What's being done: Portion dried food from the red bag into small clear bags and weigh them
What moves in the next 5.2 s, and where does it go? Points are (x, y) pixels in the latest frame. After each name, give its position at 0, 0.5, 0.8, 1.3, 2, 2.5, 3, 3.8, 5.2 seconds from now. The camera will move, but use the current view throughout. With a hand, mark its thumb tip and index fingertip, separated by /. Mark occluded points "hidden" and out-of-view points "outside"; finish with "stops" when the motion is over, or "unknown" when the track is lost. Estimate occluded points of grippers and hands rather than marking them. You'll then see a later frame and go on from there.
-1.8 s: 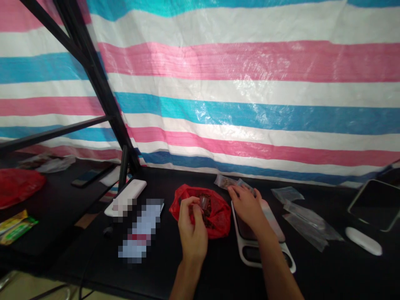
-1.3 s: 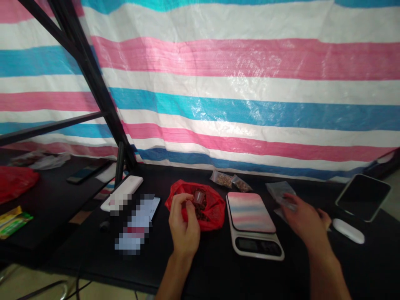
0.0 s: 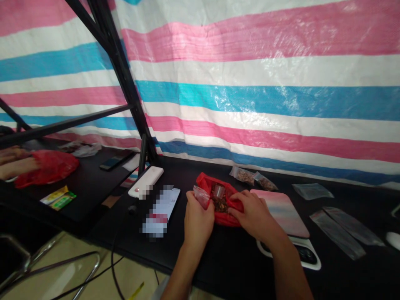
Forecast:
red plastic bag of dried food: (219, 200) (232, 198) (221, 196) stops
small clear zip bag: (201, 197) (200, 196) (200, 195) (199, 196) (200, 197) (203, 196) (199, 194) (213, 197) (216, 213)
small clear scoop cup: (219, 193) (219, 193) (224, 196) (230, 200) (235, 200) (224, 201) (227, 199) (221, 195) (227, 192)
left hand: (208, 200)/(201, 197) (205, 201)/(203, 194) (204, 202)/(201, 197) (208, 203)/(200, 196) (206, 202)/(201, 197) (211, 201)/(209, 190) (203, 198)/(197, 184) (217, 199)/(214, 187) (218, 207)/(213, 208)
right hand: (232, 207)/(230, 201) (264, 186)/(262, 176) (233, 199)/(220, 194) (228, 199)/(226, 196) (234, 206)/(227, 196) (223, 202)/(220, 195) (224, 196)/(220, 192) (228, 198)/(215, 186) (237, 198)/(221, 189)

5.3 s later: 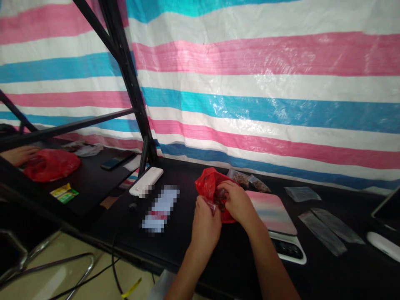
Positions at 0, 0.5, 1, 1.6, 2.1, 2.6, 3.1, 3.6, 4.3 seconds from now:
small clear zip bag: (210, 206) (204, 198) (201, 196) (201, 195) (208, 198) (204, 197) (208, 205) (201, 202) (201, 200)
small clear scoop cup: (222, 195) (222, 199) (221, 201) (219, 191) (214, 196) (225, 189) (227, 201) (216, 199) (214, 192)
left hand: (215, 207)/(210, 203) (210, 201)/(206, 194) (210, 194)/(203, 190) (207, 192)/(204, 186) (211, 199)/(213, 191) (207, 195)/(205, 190) (214, 205)/(210, 203) (208, 200)/(205, 196) (207, 196)/(206, 195)
right hand: (230, 199)/(215, 191) (231, 206)/(215, 195) (228, 208)/(216, 198) (224, 197)/(219, 185) (224, 203)/(205, 190) (230, 190)/(222, 181) (233, 205)/(222, 198) (226, 206)/(213, 195) (221, 197)/(212, 186)

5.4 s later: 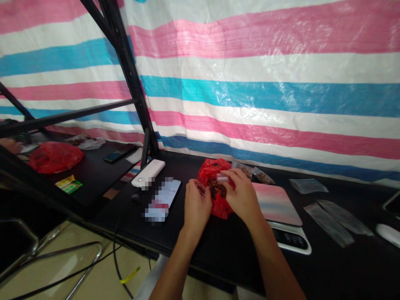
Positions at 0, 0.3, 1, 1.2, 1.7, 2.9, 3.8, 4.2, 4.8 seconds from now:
small clear scoop cup: (222, 178) (224, 185) (223, 181) (222, 180) (210, 185) (223, 188) (216, 183) (223, 185) (223, 178)
left hand: (206, 188)/(203, 186) (212, 194)/(211, 189) (215, 188)/(209, 184) (212, 186)/(208, 183) (209, 189)/(209, 182) (212, 187)/(207, 184) (212, 188)/(209, 184) (212, 186)/(208, 182) (208, 183)/(205, 181)

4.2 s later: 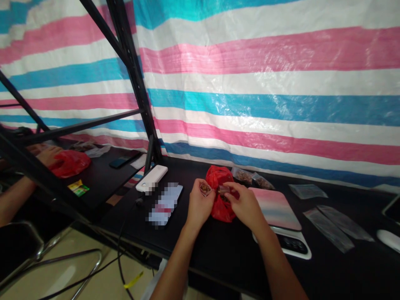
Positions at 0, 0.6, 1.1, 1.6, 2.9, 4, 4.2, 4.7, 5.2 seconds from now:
small clear zip bag: (205, 189) (203, 189) (206, 190) (206, 185) (225, 195) (230, 186) (235, 186) (272, 205) (280, 207)
small clear scoop cup: (223, 190) (223, 183) (216, 183) hidden hidden hidden hidden (225, 190) (225, 190)
left hand: (213, 190)/(208, 187) (209, 188)/(206, 186) (214, 189)/(210, 184) (208, 193)/(202, 172) (225, 196)/(230, 187) (229, 194)/(226, 178) (236, 195)/(233, 179) (249, 201)/(249, 190) (253, 208)/(262, 202)
right hand: (228, 194)/(221, 185) (229, 187)/(225, 179) (221, 187)/(216, 178) (213, 193)/(211, 185) (229, 187)/(225, 184) (236, 184)/(232, 180) (240, 184)/(236, 182) (276, 189)/(272, 192) (301, 191)/(293, 188)

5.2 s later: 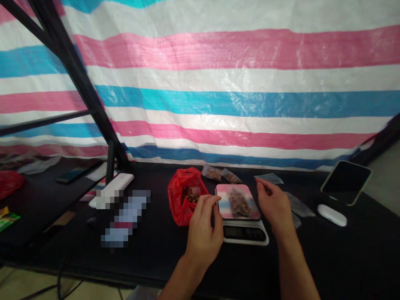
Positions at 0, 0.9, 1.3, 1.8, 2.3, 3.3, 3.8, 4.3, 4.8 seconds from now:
small clear zip bag: (239, 203) (239, 203) (238, 202) (235, 202) (235, 202) (201, 194) (183, 193) (176, 194) (188, 195)
left hand: (215, 207)/(222, 200) (211, 203)/(219, 198) (206, 202)/(214, 198) (201, 204)/(210, 199) (203, 205)/(211, 199) (199, 191)/(205, 191) (183, 193)/(185, 190) (179, 192)/(178, 189) (195, 194)/(189, 187)
right hand: (259, 183)/(255, 180) (254, 184)/(249, 181) (248, 181)/(242, 181) (245, 181)/(238, 182) (242, 187)/(238, 187) (227, 180)/(225, 176) (233, 187)/(231, 181) (201, 184)/(199, 180) (196, 194)/(196, 184)

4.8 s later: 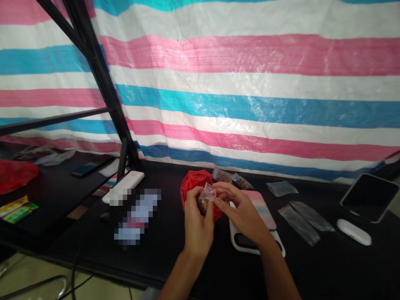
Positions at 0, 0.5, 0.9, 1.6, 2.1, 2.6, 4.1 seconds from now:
small clear zip bag: (206, 199) (215, 201) (206, 201) (205, 200) (211, 194) (250, 204) (252, 210)
left hand: (210, 198)/(203, 190) (220, 194)/(218, 194) (202, 197)/(209, 198) (204, 198)/(209, 194) (211, 203)/(208, 187) (222, 202)/(220, 193) (215, 203)/(220, 197)
right hand: (213, 199)/(211, 188) (220, 190)/(219, 180) (212, 196)/(208, 192) (211, 188)/(207, 187) (219, 190)/(219, 187) (252, 187)/(254, 186) (256, 192)/(257, 198)

